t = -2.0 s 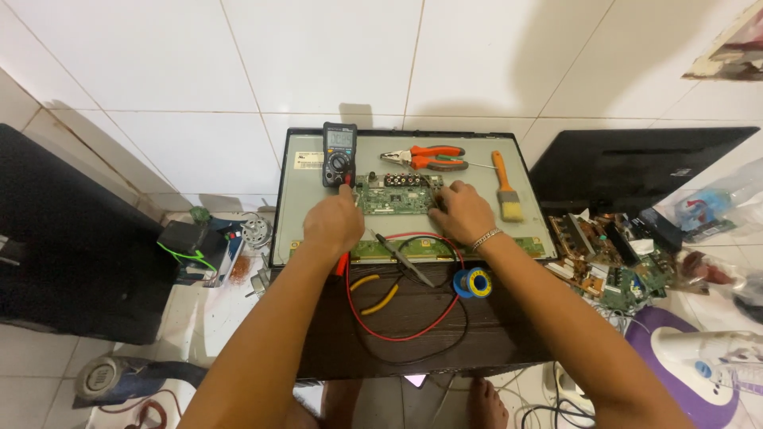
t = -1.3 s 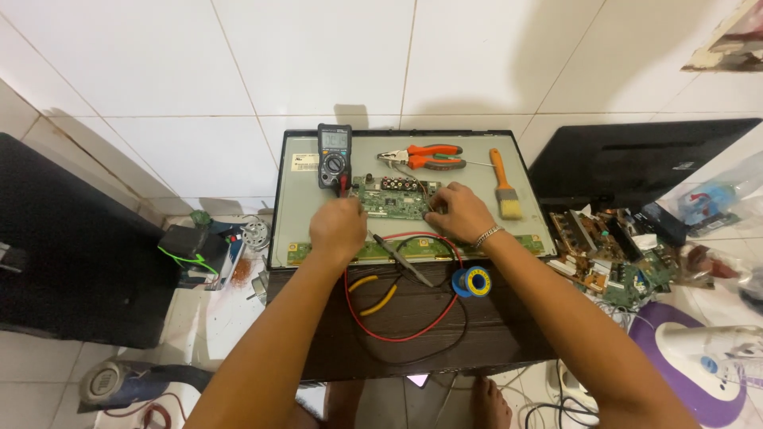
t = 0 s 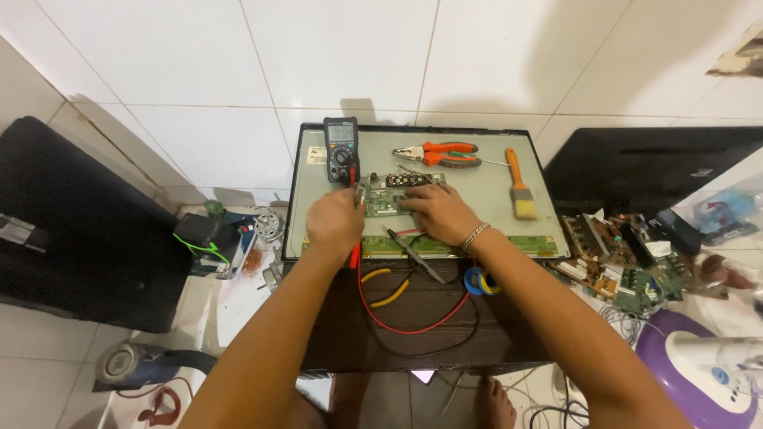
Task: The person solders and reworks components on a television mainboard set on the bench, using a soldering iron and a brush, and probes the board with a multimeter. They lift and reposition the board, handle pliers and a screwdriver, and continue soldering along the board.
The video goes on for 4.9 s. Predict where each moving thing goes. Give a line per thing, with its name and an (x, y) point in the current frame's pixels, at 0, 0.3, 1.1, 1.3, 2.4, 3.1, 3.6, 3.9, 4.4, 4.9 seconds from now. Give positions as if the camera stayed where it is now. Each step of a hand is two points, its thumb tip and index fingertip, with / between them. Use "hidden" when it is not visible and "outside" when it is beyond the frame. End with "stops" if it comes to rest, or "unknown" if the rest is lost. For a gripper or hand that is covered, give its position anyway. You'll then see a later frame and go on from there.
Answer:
black digital multimeter: (342, 149) (342, 149) (342, 149) (342, 149) (342, 149) (342, 149) (342, 149) (345, 151) (336, 138) (438, 118)
red-handled wire stripper: (355, 254) (355, 254) hidden hidden (372, 168) (393, 208) (408, 213) (419, 208) (439, 198) (463, 186)
red and black test leads: (414, 331) (414, 331) (414, 331) (414, 331) (414, 331) (414, 331) (414, 331) (414, 331) (367, 306) (381, 271)
left hand: (354, 207)/(352, 212) (379, 211)/(375, 208) (392, 209)/(390, 209) (373, 204)/(370, 204) (308, 212)/(309, 211) (313, 220)/(313, 223) stops
right hand: (416, 213)/(400, 207) (414, 194)/(404, 181) (488, 172)/(486, 163) (493, 181)/(501, 170) (356, 179)/(363, 157) (331, 203)/(332, 202) (339, 193)/(343, 190) (325, 207)/(354, 198) (315, 153)/(352, 127) (427, 113)/(437, 118)

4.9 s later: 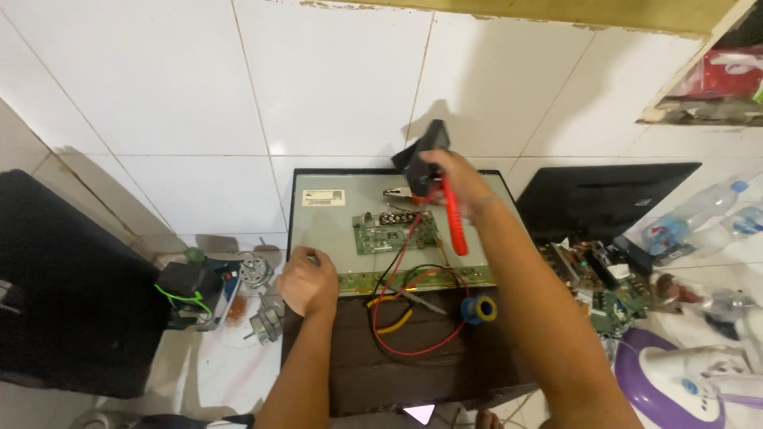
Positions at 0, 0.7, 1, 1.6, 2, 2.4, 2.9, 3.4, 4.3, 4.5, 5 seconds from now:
black digital multimeter: (426, 158) (442, 144) (590, 116) (580, 123) (504, 129) (470, 140) (468, 148) (465, 156) stops
red-handled wire stripper: (453, 217) (451, 226) (530, 183) (520, 183) (485, 197) (475, 213) (487, 223) (479, 254) (476, 196) (478, 200) (484, 210)
red and black test leads: (387, 298) (391, 295) (419, 247) (475, 65) (397, 102) (373, 153) (366, 161) (336, 165) (342, 169) (331, 165) (334, 169)
grey test probe: (417, 299) (417, 299) (414, 299) (439, 252) (425, 246) (415, 252) (415, 252) (418, 229) (425, 192) (421, 195) (410, 204)
left hand: (315, 255)/(311, 256) (398, 247)/(399, 240) (391, 253)/(395, 261) outside/(448, 6) (383, 64)/(390, 40) (347, 137)/(348, 128) (343, 124)/(340, 122) (296, 142)/(296, 143) (334, 241)/(330, 244) (334, 244)/(330, 246) (333, 252)/(329, 254)
right hand: (421, 154)/(426, 159) (439, 144)/(445, 141) (599, 110)/(578, 114) (576, 112)/(577, 121) (494, 131)/(513, 138) (459, 149)/(483, 151) (463, 166)/(474, 174) (397, 253)/(408, 246) (473, 131)/(474, 131) (457, 146)/(462, 144) (422, 208)/(417, 202)

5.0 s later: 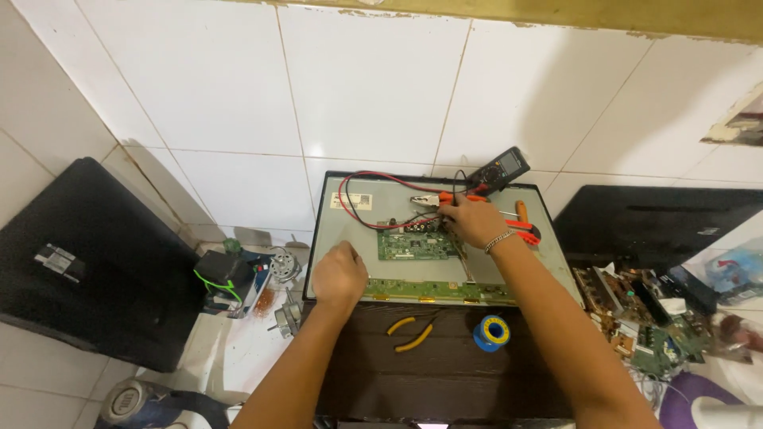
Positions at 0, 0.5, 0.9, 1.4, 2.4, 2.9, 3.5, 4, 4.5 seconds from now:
red-handled wire stripper: (516, 229) (502, 230) hidden hidden (426, 263) stops
grey test probe: (439, 216) (424, 197) stops
right hand: (450, 222)/(446, 214) (432, 198)/(441, 158) (393, 219)/(407, 208) (385, 233)/(381, 234) (368, 249)/(369, 247) (367, 248)/(367, 246) stops

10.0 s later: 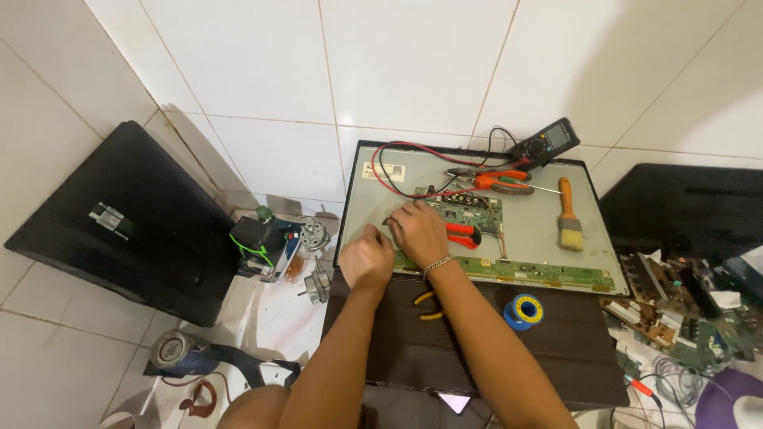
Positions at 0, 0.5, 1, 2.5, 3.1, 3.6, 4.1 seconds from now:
red-handled wire stripper: (455, 234) (460, 233) (472, 240) (471, 244) (456, 246) stops
left hand: (379, 237)/(376, 243) (379, 236)/(374, 238) (379, 218)/(378, 220) (370, 233)/(366, 237) (365, 236)/(360, 242) (370, 234)/(366, 237) (372, 234)/(368, 239)
right hand: (390, 219)/(397, 223) (394, 207)/(401, 211) (394, 215)/(406, 192) (393, 219)/(403, 202) (389, 228)/(396, 224) stops

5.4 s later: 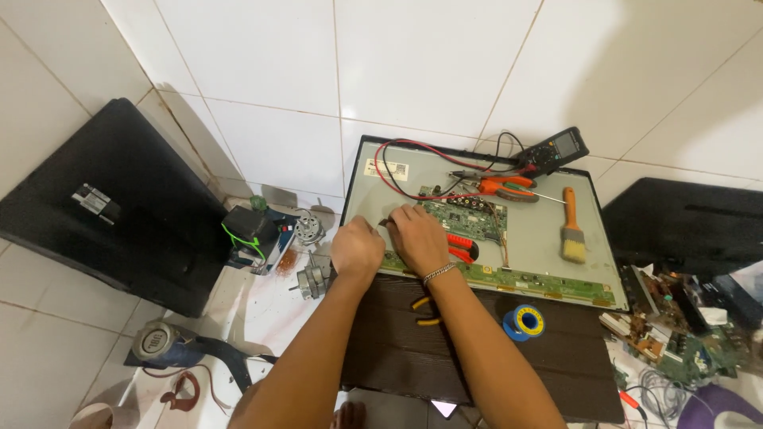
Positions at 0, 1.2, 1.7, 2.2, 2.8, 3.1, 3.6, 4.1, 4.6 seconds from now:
red-handled wire stripper: (455, 245) (454, 243) (462, 246) (468, 245) (477, 244) (475, 246) (475, 247) (448, 248) (448, 245)
left hand: (371, 232)/(367, 237) (372, 236)/(368, 242) (364, 230)/(360, 232) (384, 220)/(383, 225) (379, 229)/(379, 225) (377, 228)/(376, 227) (361, 233)/(357, 237) (357, 234)/(357, 243) (364, 234)/(360, 236)
right hand: (387, 225)/(396, 223) (388, 223)/(397, 222) (395, 216)/(401, 214) (401, 224)/(405, 198) (407, 228)/(405, 222) (405, 227)/(405, 223) (399, 228)/(406, 218) (384, 227)/(390, 226) (381, 225)/(391, 224)

